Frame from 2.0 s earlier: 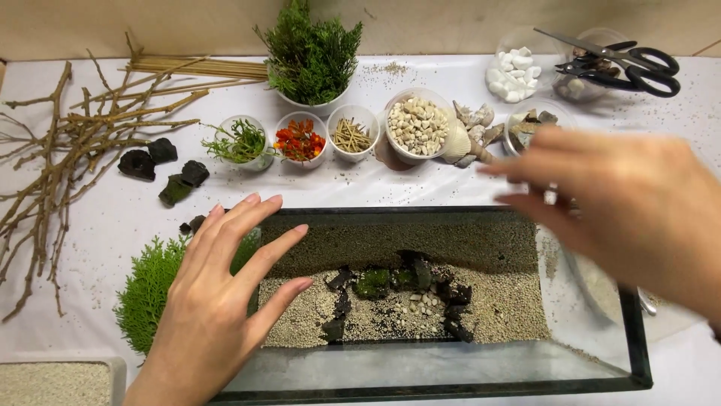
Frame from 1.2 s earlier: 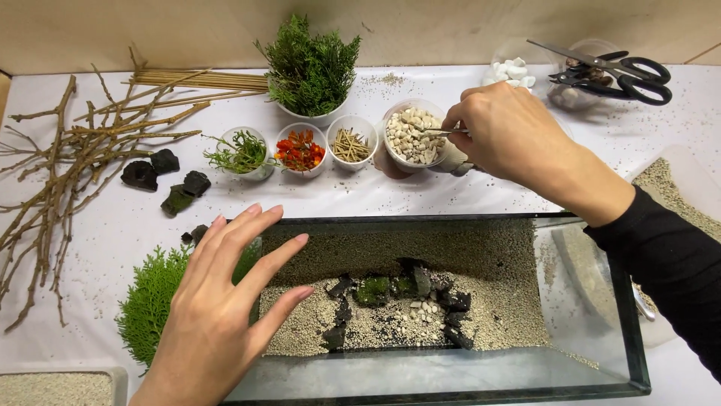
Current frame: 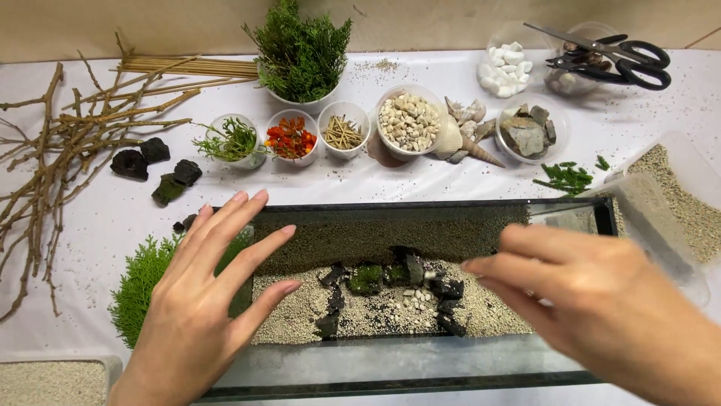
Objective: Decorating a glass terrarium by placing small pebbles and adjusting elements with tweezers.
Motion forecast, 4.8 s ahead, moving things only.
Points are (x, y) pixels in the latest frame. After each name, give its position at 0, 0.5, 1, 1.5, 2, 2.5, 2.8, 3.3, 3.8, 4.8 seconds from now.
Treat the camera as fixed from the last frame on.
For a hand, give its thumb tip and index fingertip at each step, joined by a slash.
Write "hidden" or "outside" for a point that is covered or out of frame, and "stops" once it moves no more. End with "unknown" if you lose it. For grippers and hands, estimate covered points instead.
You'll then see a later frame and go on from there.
metal tweezers: (462, 272) (438, 283) (482, 231) (449, 123) (441, 117) (441, 121) (438, 119) (436, 121) (432, 128) (447, 289)
small cream pebble: (429, 275) (426, 295) hidden hidden hidden hidden hidden hidden hidden hidden
left hand: (297, 289)/(292, 228) (327, 328)/(317, 247) (322, 318)/(306, 243) (318, 309)/(304, 243) (315, 309)/(302, 244) (316, 309)/(301, 244) (316, 306)/(300, 245) (316, 307)/(300, 244) (316, 307)/(301, 244) (315, 301)/(301, 242)
right hand: (480, 287)/(490, 284) (470, 301)/(469, 302) (502, 246)/(482, 222) (449, 128)/(445, 123) (442, 123)/(440, 115) (445, 128)/(441, 119) (448, 124)/(440, 115) (443, 127)/(441, 122) (442, 120)/(444, 125) (475, 309)/(470, 299)

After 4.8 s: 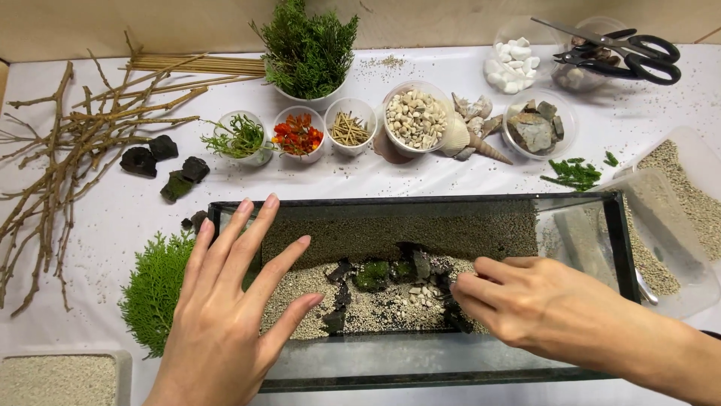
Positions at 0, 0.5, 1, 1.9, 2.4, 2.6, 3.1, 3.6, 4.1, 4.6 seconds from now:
metal tweezers: (452, 286) (434, 284) (464, 228) (445, 102) (448, 106) (447, 105) (488, 260) (445, 282) (464, 257) (455, 118)
small cream pebble: hidden hidden hidden hidden hidden (424, 112) (457, 264) (432, 285) hidden hidden
right hand: (481, 306)/(475, 297) (455, 287)/(470, 294) (493, 247)/(470, 221) (459, 101)/(449, 97) (457, 107)/(451, 101) (463, 104)/(452, 100) (521, 274)/(503, 253) (474, 291)/(472, 292) (486, 276)/(472, 255) (461, 119)/(456, 109)

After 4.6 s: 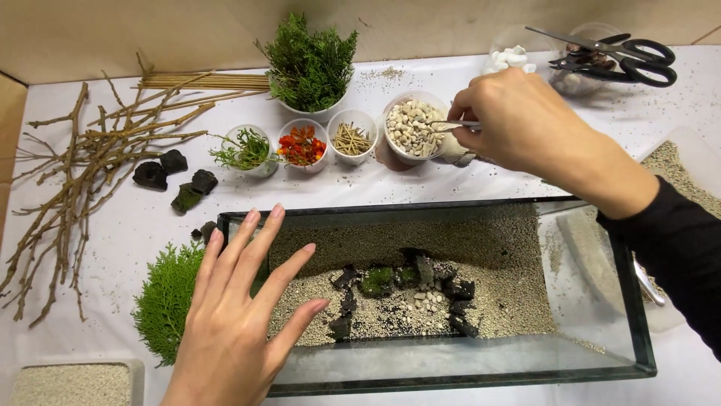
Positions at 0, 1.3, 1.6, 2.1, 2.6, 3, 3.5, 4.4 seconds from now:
metal tweezers: (454, 125) (445, 133) (442, 135) (443, 135) (442, 132) (503, 205) (448, 283) (447, 285)
small cream pebble: hidden hidden hidden hidden hidden (465, 205) (436, 291) hidden
right hand: (460, 126)/(455, 117) (450, 135)/(440, 125) (446, 138)/(443, 128) (446, 140)/(440, 129) (449, 132)/(442, 126) (536, 218)/(504, 198) (487, 292)/(482, 297) (497, 308)/(458, 292)

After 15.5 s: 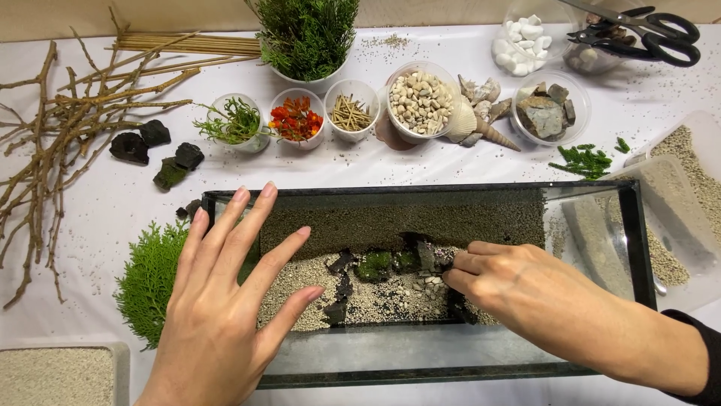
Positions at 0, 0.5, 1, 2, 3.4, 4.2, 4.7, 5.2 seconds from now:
metal tweezers: (442, 271) (468, 284) (468, 102) (441, 116) (441, 116) (441, 115) (506, 247) (446, 282)
small cream pebble: hidden hidden hidden hidden hidden (421, 116) (467, 246) (437, 287)
right hand: (471, 294)/(472, 297) (567, 290)/(481, 277) (475, 108)/(472, 94) (452, 117)/(447, 113) (448, 116)/(444, 113) (452, 113)/(448, 115) (531, 260)/(521, 249) (475, 290)/(479, 293)

